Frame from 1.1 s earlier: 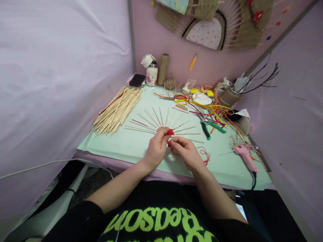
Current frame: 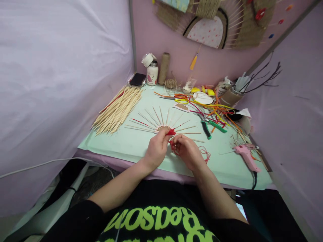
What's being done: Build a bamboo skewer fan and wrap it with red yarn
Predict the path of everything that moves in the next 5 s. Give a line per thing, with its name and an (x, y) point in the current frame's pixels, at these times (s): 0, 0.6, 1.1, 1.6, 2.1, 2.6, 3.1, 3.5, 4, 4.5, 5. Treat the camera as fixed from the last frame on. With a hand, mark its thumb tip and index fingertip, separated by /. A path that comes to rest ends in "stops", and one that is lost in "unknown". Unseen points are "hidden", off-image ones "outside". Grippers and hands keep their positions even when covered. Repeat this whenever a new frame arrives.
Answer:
red yarn bundle: (171, 133) (170, 132) (167, 131) (167, 132) (168, 136) (167, 135) (165, 136) (162, 134) (164, 135) (166, 136) (173, 150)
left hand: (169, 135)/(173, 135) (168, 133)/(171, 134) (168, 132)/(171, 133) (173, 131)/(171, 135) (174, 141)/(171, 141) (176, 136)/(172, 137) (175, 134)/(170, 135) (171, 131)/(166, 133) (174, 133)/(168, 135) (176, 135)/(170, 137) (178, 136)/(184, 149)
right hand: (176, 139)/(175, 142) (172, 144)/(174, 146) (174, 141)/(177, 134) (171, 141)/(170, 143) (177, 138)/(177, 141) (177, 140)/(176, 142) (176, 141)/(176, 143) (177, 141)/(177, 138) (174, 139)/(172, 140) (189, 132)/(187, 135) (192, 129)/(190, 129)

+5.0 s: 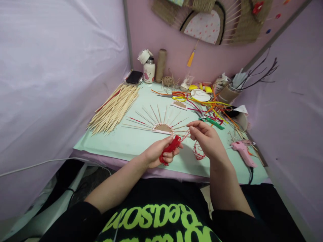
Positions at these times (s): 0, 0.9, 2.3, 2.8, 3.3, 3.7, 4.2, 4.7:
red yarn bundle: (171, 148) (168, 152) (164, 147) (168, 144) (168, 146) (169, 147) (167, 147) (158, 136)
left hand: (175, 134)/(182, 147) (178, 141)/(184, 147) (174, 137)/(175, 145) (172, 132)/(175, 130) (171, 131)/(176, 132) (170, 131)/(178, 133) (172, 133)/(177, 134) (153, 119)/(158, 120)
right hand: (189, 127)/(187, 127) (195, 122)/(189, 125) (190, 133)/(190, 139) (173, 136)/(169, 139) (173, 136)/(168, 141) (173, 136)/(171, 144) (168, 142)/(168, 143) (171, 148)/(174, 142)

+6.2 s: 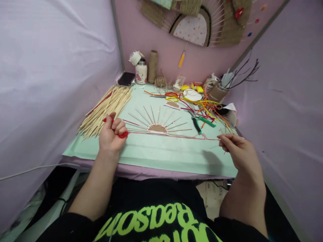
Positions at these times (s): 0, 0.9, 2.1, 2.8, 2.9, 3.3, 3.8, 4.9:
red yarn bundle: (117, 129) (111, 132) (146, 140) (152, 144) (152, 144) (151, 143) (152, 138) (155, 143)
left hand: (107, 115)/(113, 114) (99, 114)/(106, 114) (152, 121)/(155, 126) (159, 124)/(164, 134) (158, 123)/(165, 135) (161, 131)/(163, 135) (158, 125)/(160, 126) (165, 131)/(163, 141)
right hand: (219, 136)/(218, 139) (230, 135)/(229, 132) (158, 135)/(157, 141) (162, 127)/(162, 131) (161, 127)/(162, 132) (162, 125)/(160, 121) (159, 128)/(157, 126) (165, 127)/(163, 120)

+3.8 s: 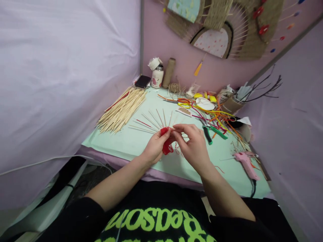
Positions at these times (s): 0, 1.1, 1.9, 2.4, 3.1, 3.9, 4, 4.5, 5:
red yarn bundle: (167, 141) (169, 146) (155, 128) (137, 122) (140, 124) (135, 123) (132, 122) stops
left hand: (173, 129)/(174, 130) (180, 136)/(176, 144) (162, 114)/(163, 124) (139, 105)/(141, 115) (141, 108)/(143, 116) (134, 108)/(138, 115) (132, 108)/(136, 114) (134, 109)/(137, 116) (132, 111)/(135, 116)
right hand: (175, 132)/(172, 129) (180, 132)/(178, 124) (221, 167)/(216, 160) (179, 151)/(176, 156) (192, 153)/(190, 149) (169, 153)/(169, 156) (173, 153)/(173, 156) (187, 154)/(189, 160) (203, 154)/(205, 159)

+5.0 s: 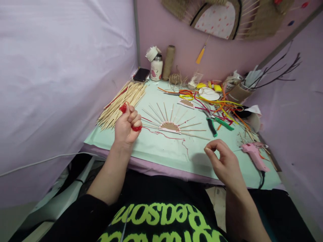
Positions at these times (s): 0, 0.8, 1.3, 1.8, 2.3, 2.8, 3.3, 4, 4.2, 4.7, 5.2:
red yarn bundle: (131, 118) (131, 114) (126, 113) (128, 114) (132, 116) (134, 117) (134, 119) (141, 120) (139, 120) (140, 121) (144, 124)
left hand: (129, 106)/(132, 111) (128, 98)/(131, 105) (123, 96)/(125, 103) (126, 100)/(128, 106) (131, 102)/(132, 108) (133, 104)/(135, 109) (134, 105)/(136, 111) (140, 107)/(142, 112) (139, 106)/(139, 111) (141, 106)/(142, 112) (144, 109)/(145, 115)
right hand: (206, 147)/(208, 152) (148, 143)/(153, 135) (154, 138)/(155, 142) (164, 137)/(166, 141) (164, 139)/(167, 139) (162, 136)/(164, 139) (165, 133)/(164, 136) (163, 130)/(170, 115) (179, 124)/(187, 115) (155, 136)/(152, 136) (158, 134)/(156, 134)

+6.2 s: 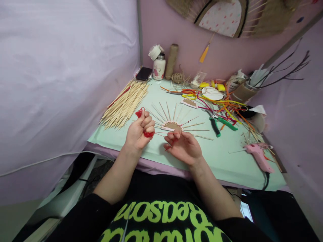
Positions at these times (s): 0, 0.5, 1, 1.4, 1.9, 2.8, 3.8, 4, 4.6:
red yarn bundle: (144, 124) (145, 124) (140, 123) (136, 121) (128, 119) (139, 119) (163, 133) stops
left hand: (144, 112)/(144, 116) (145, 112)/(146, 116) (139, 110)/(141, 114) (135, 109)/(136, 112) (126, 107)/(127, 110) (140, 101)/(143, 111) (174, 118)/(172, 125) (176, 120)/(174, 128) (178, 123)/(174, 134)
right hand: (180, 131)/(177, 140) (194, 132)/(167, 121) (209, 131)/(188, 122) (203, 130)/(202, 127) (205, 134)/(203, 132) (160, 141)/(154, 140) (176, 127)/(175, 131) (177, 125)/(178, 130) (180, 126)/(180, 131)

